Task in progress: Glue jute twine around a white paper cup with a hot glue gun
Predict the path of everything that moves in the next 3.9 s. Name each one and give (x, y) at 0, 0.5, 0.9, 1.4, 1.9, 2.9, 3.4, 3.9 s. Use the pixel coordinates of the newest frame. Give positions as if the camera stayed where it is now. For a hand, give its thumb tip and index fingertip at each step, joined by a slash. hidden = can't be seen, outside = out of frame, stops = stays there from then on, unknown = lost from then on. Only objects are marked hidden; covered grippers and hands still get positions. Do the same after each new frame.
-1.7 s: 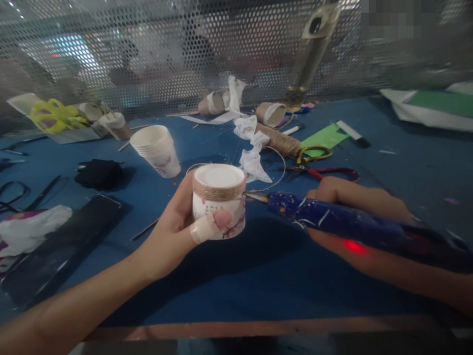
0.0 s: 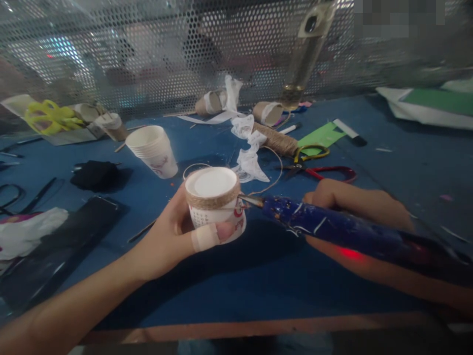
white paper cup with twine band: (217, 206) (218, 207) (217, 206) (232, 215) (243, 216) (240, 214) (242, 218) (245, 220)
blue hot glue gun: (358, 235) (358, 230) (358, 227) (334, 191) (336, 199) (339, 190) stops
jute twine strand: (281, 173) (281, 173) (281, 173) (262, 192) (270, 210) (271, 193) stops
left hand: (224, 227)/(226, 181) (226, 229)/(223, 178) (224, 229)/(223, 179) (249, 238)/(239, 188) (264, 237)/(252, 191) (262, 240)/(247, 196) (263, 242)/(246, 196) (266, 248)/(252, 199)

